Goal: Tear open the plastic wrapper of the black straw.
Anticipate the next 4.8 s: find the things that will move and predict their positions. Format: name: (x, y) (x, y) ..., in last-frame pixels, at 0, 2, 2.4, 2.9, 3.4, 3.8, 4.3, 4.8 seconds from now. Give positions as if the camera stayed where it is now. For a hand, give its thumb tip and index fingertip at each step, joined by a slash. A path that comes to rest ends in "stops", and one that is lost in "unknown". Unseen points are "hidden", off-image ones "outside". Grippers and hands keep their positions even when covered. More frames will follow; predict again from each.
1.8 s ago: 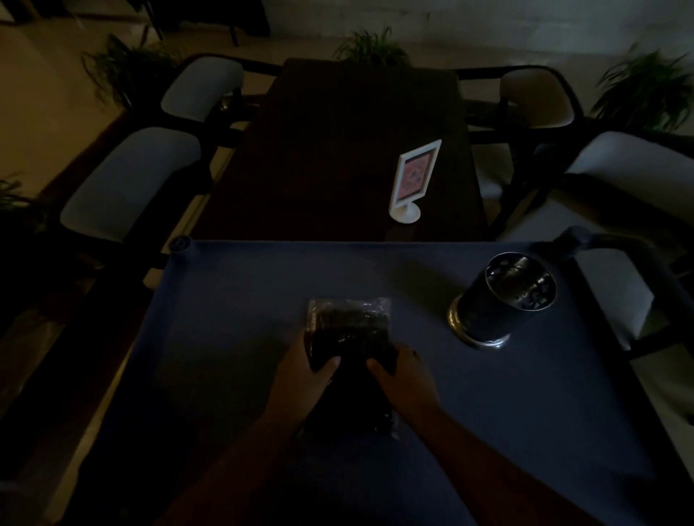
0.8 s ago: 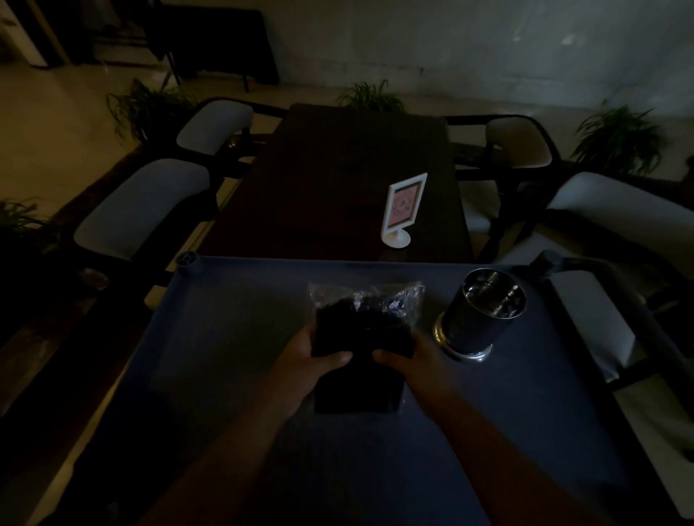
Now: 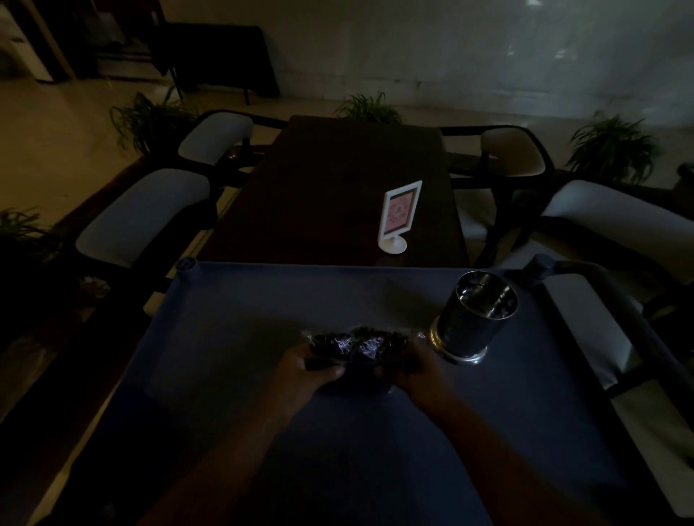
clear plastic wrapper: (361, 352) (357, 332) (358, 341) (365, 344) (375, 346) (380, 347) (391, 359) (392, 368)
bundle of black straws: (361, 358) (350, 340) (352, 346) (361, 356) (370, 364) (375, 364) (386, 377) (387, 389)
left hand: (342, 373)/(341, 355) (353, 338)/(355, 316) (368, 327)/(364, 302) (370, 335)/(367, 312) (378, 340)/(378, 313) (381, 338)/(379, 310) (384, 348)/(378, 326) (385, 359)/(380, 335)
right hand: (380, 375)/(382, 351) (331, 285)/(352, 261) (348, 283)/(364, 262) (391, 267)/(388, 270) (398, 239)/(397, 251) (403, 235)/(402, 247) (400, 234)/(403, 241) (388, 234)/(396, 240)

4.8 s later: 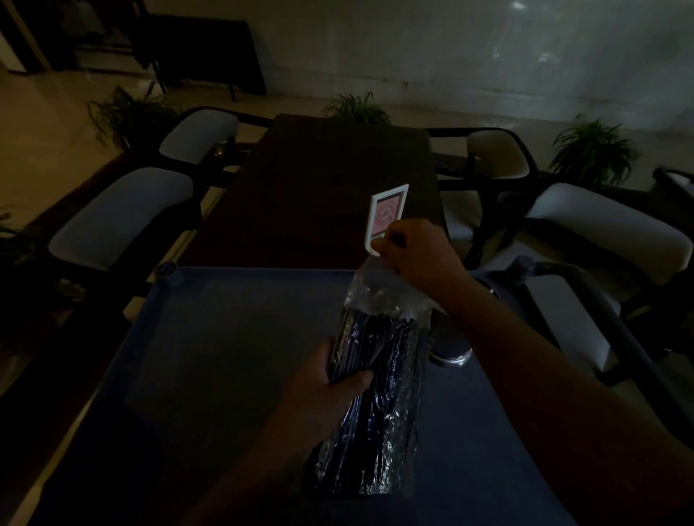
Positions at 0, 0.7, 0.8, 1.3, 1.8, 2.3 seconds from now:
clear plastic wrapper: (376, 382) (384, 393) (387, 397) (379, 383) (347, 346) (349, 356)
bundle of black straws: (371, 403) (374, 424) (375, 427) (372, 421) (348, 386) (347, 393)
left hand: (370, 371)/(365, 347) (369, 392)/(360, 364) (370, 395)/(360, 367) (365, 392)/(361, 361) (328, 359)/(322, 323) (343, 369)/(345, 344)
right hand: (373, 242)/(381, 249) (352, 247)/(370, 252) (349, 246)/(367, 249) (357, 201)/(365, 211) (404, 323)/(400, 318) (361, 362)/(356, 352)

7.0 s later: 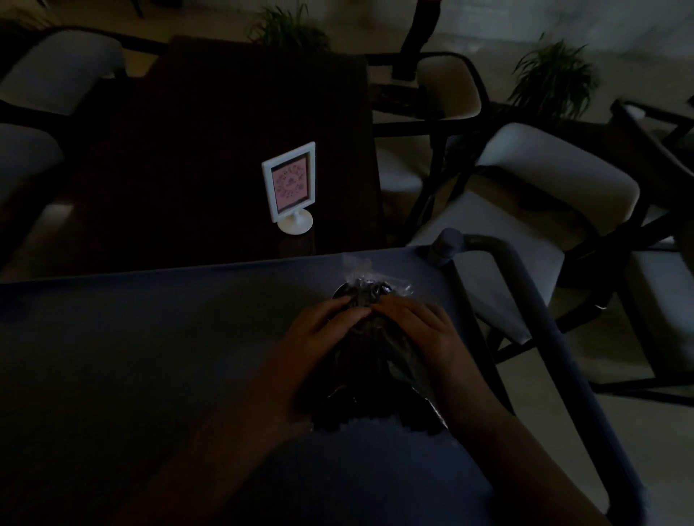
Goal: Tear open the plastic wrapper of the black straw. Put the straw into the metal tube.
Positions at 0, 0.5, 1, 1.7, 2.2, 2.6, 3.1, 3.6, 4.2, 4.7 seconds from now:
clear plastic wrapper: (371, 358) (367, 343) (361, 351) (355, 312) (357, 317) (359, 301) (372, 261) (372, 218) (65, 272) (169, 367)
bundle of black straws: (371, 367) (365, 350) (358, 353) (351, 335) stops
left hand: (363, 350)/(374, 298) (353, 315)/(356, 309) (328, 313)/(338, 287) (337, 324)/(338, 289) (306, 296)/(317, 294) (301, 263)/(308, 248) (304, 158)/(298, 184) (269, 185)/(265, 166) outside (85, 430)/(104, 412)
right hand: (368, 347)/(371, 303) (370, 305)/(373, 293) (352, 370)/(351, 323) (376, 326)/(376, 307) (414, 304)/(403, 302) (437, 270)/(420, 288) (504, 202)/(479, 225) (577, 87)/(532, 146) (182, 266)/(166, 256) (235, 437)/(214, 412)

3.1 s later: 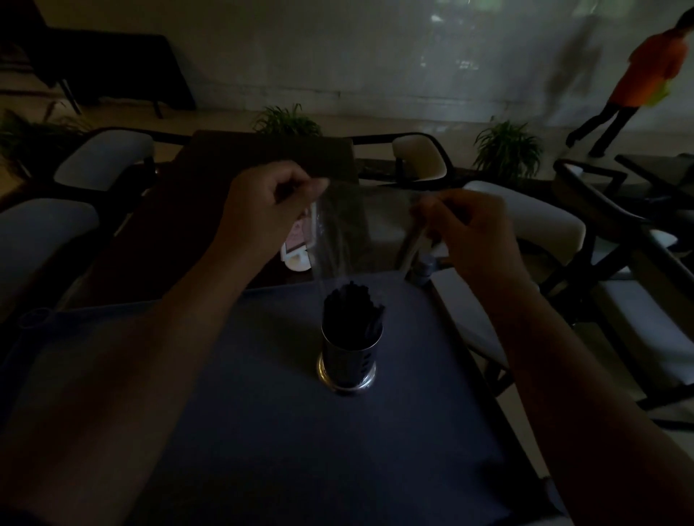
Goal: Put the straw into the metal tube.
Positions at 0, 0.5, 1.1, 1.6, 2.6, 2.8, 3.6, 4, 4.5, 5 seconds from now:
clear plastic wrapper: (361, 244) (360, 213) (152, 253) (181, 359) (210, 362) stops
bundle of black straws: (352, 318) (352, 318) (352, 318) (352, 318) (352, 318) (352, 318) (356, 306) (372, 290) (428, 226) (431, 239)
left hand: (322, 180)/(318, 194) (305, 191)/(308, 177) (111, 259)/(122, 241) (141, 411)/(155, 399) (323, 343)/(304, 298) (344, 334)/(319, 288) (351, 321)/(342, 291) (356, 320)/(344, 288) (345, 277)/(333, 250) (382, 288)/(361, 254)
right hand: (428, 198)/(416, 210) (440, 139)/(432, 167) (255, 240)/(248, 233) (263, 413)/(245, 394) (395, 342)/(401, 335) (371, 327)/(381, 295) (361, 287)/(365, 283) (375, 251)/(379, 246) (451, 168)/(453, 161) (479, 193)/(484, 186)

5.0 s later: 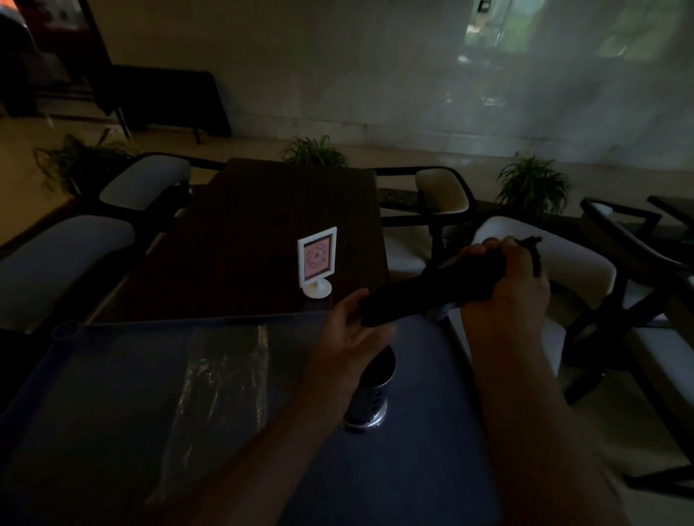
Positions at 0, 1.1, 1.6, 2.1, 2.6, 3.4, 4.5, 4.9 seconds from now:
bundle of black straws: (447, 284) (345, 295) (380, 281) (421, 277) (434, 302) (394, 341) (368, 345) (370, 343)
left hand: (395, 330)/(377, 293) (333, 238)/(328, 253) (404, 255)/(409, 242) (446, 269)/(440, 234) (376, 258)/(382, 236) (355, 371)/(350, 348) (360, 359)/(351, 323) (364, 344)/(361, 328)
right hand: (496, 242)/(502, 236) (430, 298)/(426, 289) (344, 297)/(368, 241) (376, 284)/(374, 272) (429, 265)/(428, 265) (403, 318)/(404, 318) (373, 357)/(371, 340) (373, 355)/(369, 340)

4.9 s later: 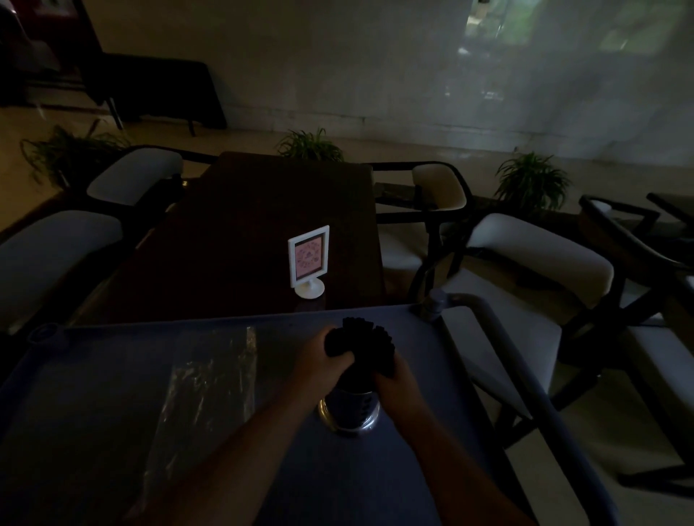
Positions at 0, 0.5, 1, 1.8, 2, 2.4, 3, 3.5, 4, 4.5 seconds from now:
bundle of black straws: (361, 350) (358, 346) (347, 340) (307, 286) (295, 270) (302, 271) (342, 307) (348, 332) (381, 346) (399, 401)
left hand: (355, 352)/(352, 334) (355, 329)/(358, 316) (350, 311)/(354, 295) (305, 242)/(301, 232) (290, 227)/(283, 220) (262, 228)/(253, 223) (277, 278)/(294, 274) (316, 341)/(333, 338) (314, 314)/(323, 320) (295, 310)/(307, 313)
right hand: (364, 362)/(360, 347) (363, 360)/(359, 343) (363, 362)/(358, 347) (367, 353)/(373, 320) (393, 312)/(394, 283) (322, 351)/(319, 339) (404, 263)/(401, 259) (347, 272)/(354, 262) (403, 306)/(398, 302) (427, 350)/(433, 360)

